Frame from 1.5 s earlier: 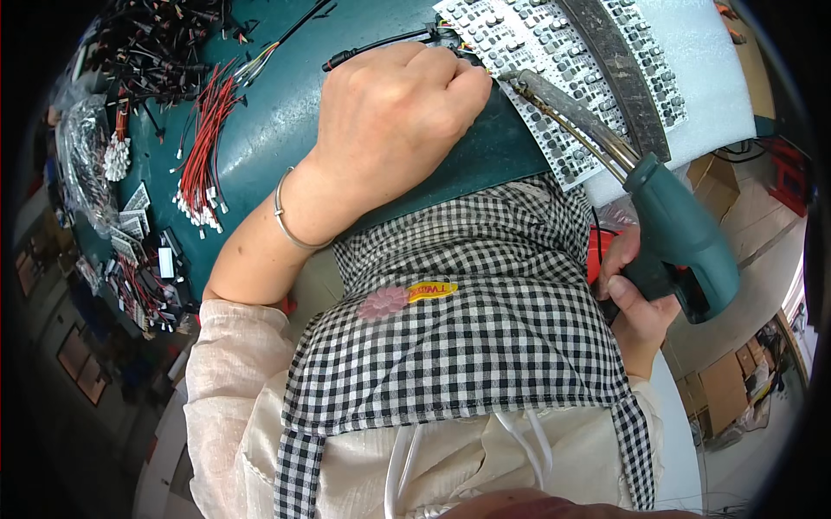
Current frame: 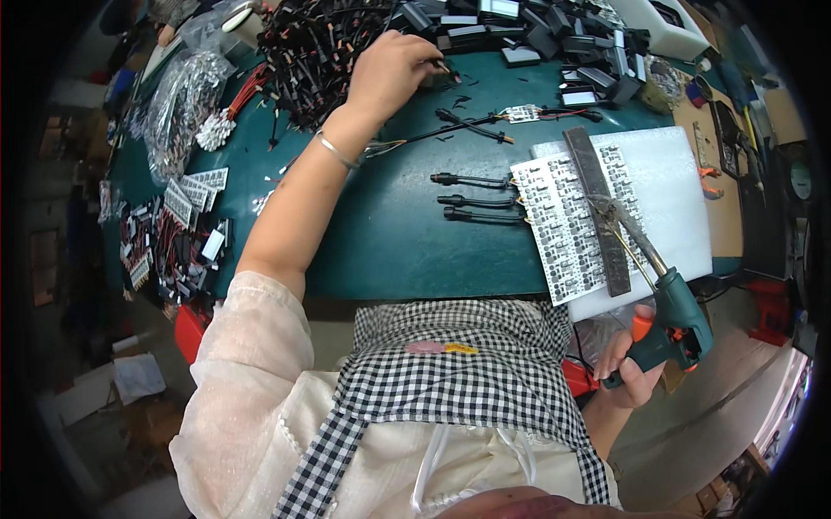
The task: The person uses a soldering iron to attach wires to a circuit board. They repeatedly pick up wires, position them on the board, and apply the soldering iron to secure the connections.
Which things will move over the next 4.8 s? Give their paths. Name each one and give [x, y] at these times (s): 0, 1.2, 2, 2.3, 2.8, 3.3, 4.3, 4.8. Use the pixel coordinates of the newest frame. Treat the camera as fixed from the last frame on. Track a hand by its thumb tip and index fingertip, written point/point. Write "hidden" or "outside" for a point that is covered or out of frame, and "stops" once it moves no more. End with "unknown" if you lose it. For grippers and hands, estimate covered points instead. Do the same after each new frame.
green soldering gun: [675, 311] [650, 253] [657, 298] [660, 265] [670, 284] [670, 286] [680, 276] [661, 265]
short black connector cable: [432, 64] [544, 294] [549, 321] [560, 291] [567, 286] [560, 286] stops
left hand: [430, 64]/[440, 50] [562, 289]/[549, 317] [556, 327]/[546, 332] [569, 295]/[555, 303] [571, 288]/[564, 302] [558, 291]/[557, 280] [572, 288]/[557, 315] [562, 299]/[554, 304]
right hand: [629, 360]/[643, 301] [569, 293]/[607, 238] [570, 321]/[620, 276] [583, 290]/[623, 246] [585, 292]/[634, 255] [576, 303]/[628, 258] [601, 290]/[647, 248] [581, 302]/[623, 251]

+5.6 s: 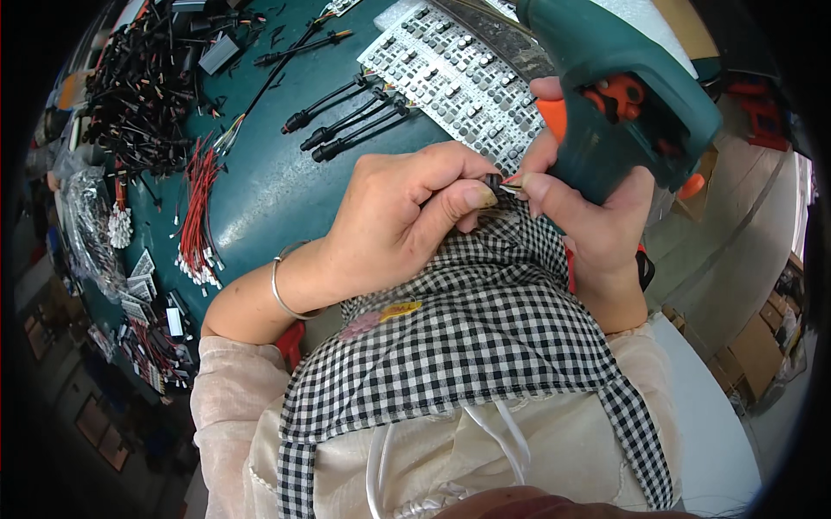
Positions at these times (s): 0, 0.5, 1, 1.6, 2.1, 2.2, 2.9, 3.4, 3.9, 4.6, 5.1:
green soldering gun: [613, 80] [622, 84] [614, 109] [689, 180] [663, 214] [658, 212] [637, 200] [636, 200] [631, 197] [635, 196] [663, 191]
short black connector cable: [483, 186] [494, 197] [457, 156] [384, 123] [372, 145] [375, 146] [380, 149] [383, 147] [382, 148] [384, 142] [381, 140]
left hand: [490, 186]/[493, 183] [490, 193]/[492, 205] [464, 156]/[452, 172] [398, 123]/[377, 155] [408, 125]/[390, 158] [411, 124]/[393, 155] stops
right hand: [536, 176]/[547, 85] [532, 181]/[543, 91] [504, 192]/[526, 106] [643, 266]/[640, 175] [618, 291]/[619, 211] [614, 290]/[615, 213] [590, 281]/[597, 227] [588, 282]/[596, 232] [581, 273]/[593, 226] [580, 265]/[595, 220] [619, 278]/[615, 191]

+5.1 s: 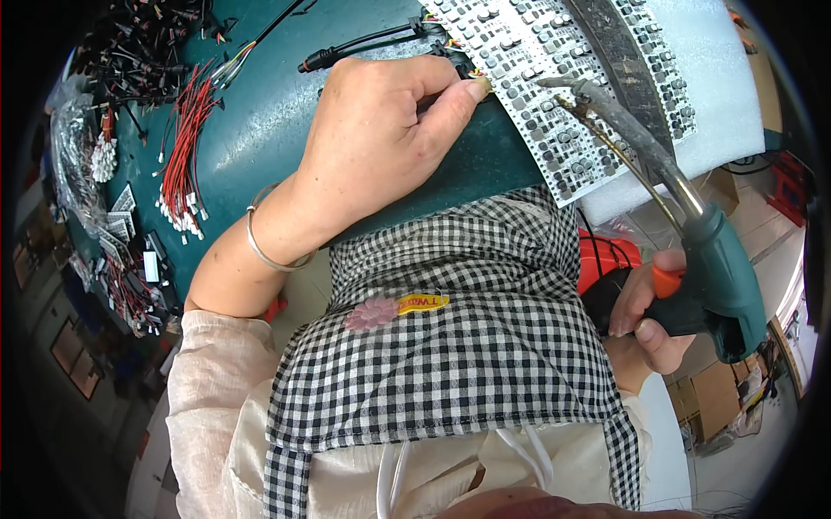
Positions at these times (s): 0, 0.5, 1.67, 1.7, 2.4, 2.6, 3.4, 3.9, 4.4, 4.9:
green soldering gun: [712, 257] [707, 263] [680, 252] [680, 251] [715, 263] [715, 262] [709, 266] [699, 267] [694, 265] [683, 266]
short black connector cable: [427, 99] [424, 96] [432, 103] [432, 103] [439, 103] [437, 103] [454, 92] [477, 82] stops
right hand: [643, 325]/[665, 235] [637, 329]/[660, 243] [607, 313]/[632, 259] [606, 313]/[631, 258] [638, 327]/[664, 247] [641, 327]/[664, 244] [636, 330]/[663, 248] [626, 330]/[651, 249] [622, 326]/[646, 248] [608, 322]/[631, 254]

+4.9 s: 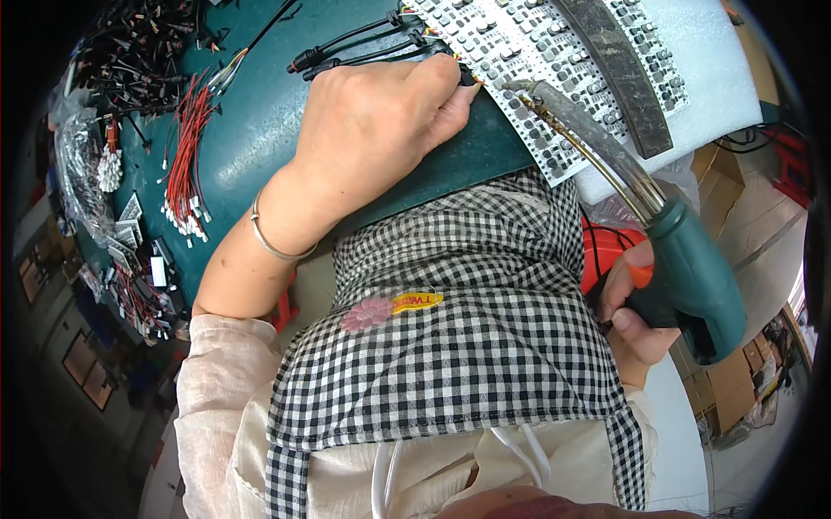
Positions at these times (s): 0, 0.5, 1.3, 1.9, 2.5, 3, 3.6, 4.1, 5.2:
green soldering gun: [686, 252] [673, 241] [706, 241] [709, 241] [705, 242] [696, 247] [690, 248] [686, 243] [653, 238]
left hand: [463, 96]/[438, 94] [454, 98]/[432, 93] [457, 96]/[425, 98] [449, 91]/[456, 65] [449, 82]/[465, 66] [434, 84]/[468, 76] [456, 88]/[473, 72] [457, 77]/[473, 71] [452, 84]/[478, 76]
right hand: [611, 314]/[632, 242] [602, 301]/[626, 246] [634, 309]/[653, 226] [640, 308]/[662, 226] [636, 308]/[657, 226] [631, 311]/[651, 232] [627, 315]/[639, 238] [623, 309]/[639, 234] [589, 293]/[609, 245]

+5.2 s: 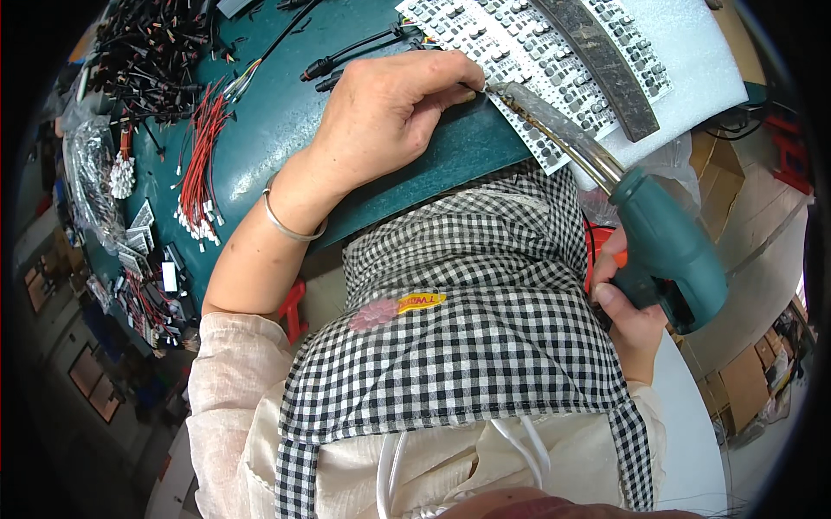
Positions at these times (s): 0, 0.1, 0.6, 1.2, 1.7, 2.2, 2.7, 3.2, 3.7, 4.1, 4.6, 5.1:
green soldering gun: [653, 227] [653, 227] [701, 216] [729, 212] [755, 199] [794, 225] [762, 162] [744, 118] [722, 118] [716, 113] [717, 114] [722, 119]
short black connector cable: [460, 88] [458, 88] [460, 88] [447, 89] [403, 99] stops
short black connector cable: hidden hidden hidden hidden hidden outside outside [564, 124] [562, 159] stops
left hand: [452, 90]/[475, 81] [454, 90]/[476, 82] [453, 92]/[476, 81] [436, 100]/[440, 84] [369, 101]/[373, 83] outside unknown
right hand: [594, 286]/[610, 238] [592, 285]/[614, 237] [643, 290]/[655, 201] [670, 288]/[680, 191] [694, 255]/[712, 171] [730, 245]/[769, 193] [689, 212]/[728, 143] [623, 151]/[675, 83] [600, 155]/[617, 131] [585, 173]/[646, 87] [596, 171]/[649, 88] [597, 175]/[651, 84]

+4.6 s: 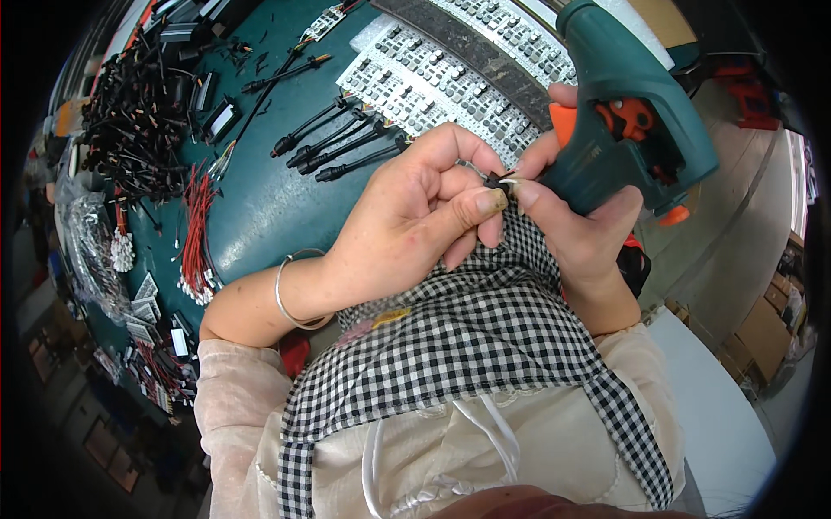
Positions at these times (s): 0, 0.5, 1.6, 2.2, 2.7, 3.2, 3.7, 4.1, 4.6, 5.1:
green soldering gun: [621, 93] [627, 96] [647, 144] [627, 121] [624, 149] [626, 118] [603, 106] [582, 100] [641, 129] [649, 202]
short black connector cable: [480, 176] [483, 181] [479, 171] [483, 179] [482, 179] [481, 194] [478, 209] [488, 231] [415, 171] [412, 156]
left hand: [493, 191]/[493, 169] [489, 192]/[498, 172] [483, 172]/[492, 167] [484, 187]/[481, 164] [484, 181]/[484, 166] [490, 199]/[490, 185] [498, 213]/[500, 204] [507, 253]/[495, 220] [418, 184]/[403, 173] [405, 172]/[396, 160]
right hand: [520, 186]/[551, 97] [524, 188]/[553, 92] [530, 194]/[581, 115] [510, 197]/[548, 110] [515, 206]/[534, 143] [526, 189]/[558, 110] [531, 198]/[546, 109] [531, 199]/[517, 120] [580, 194]/[591, 117] [618, 284]/[616, 198]

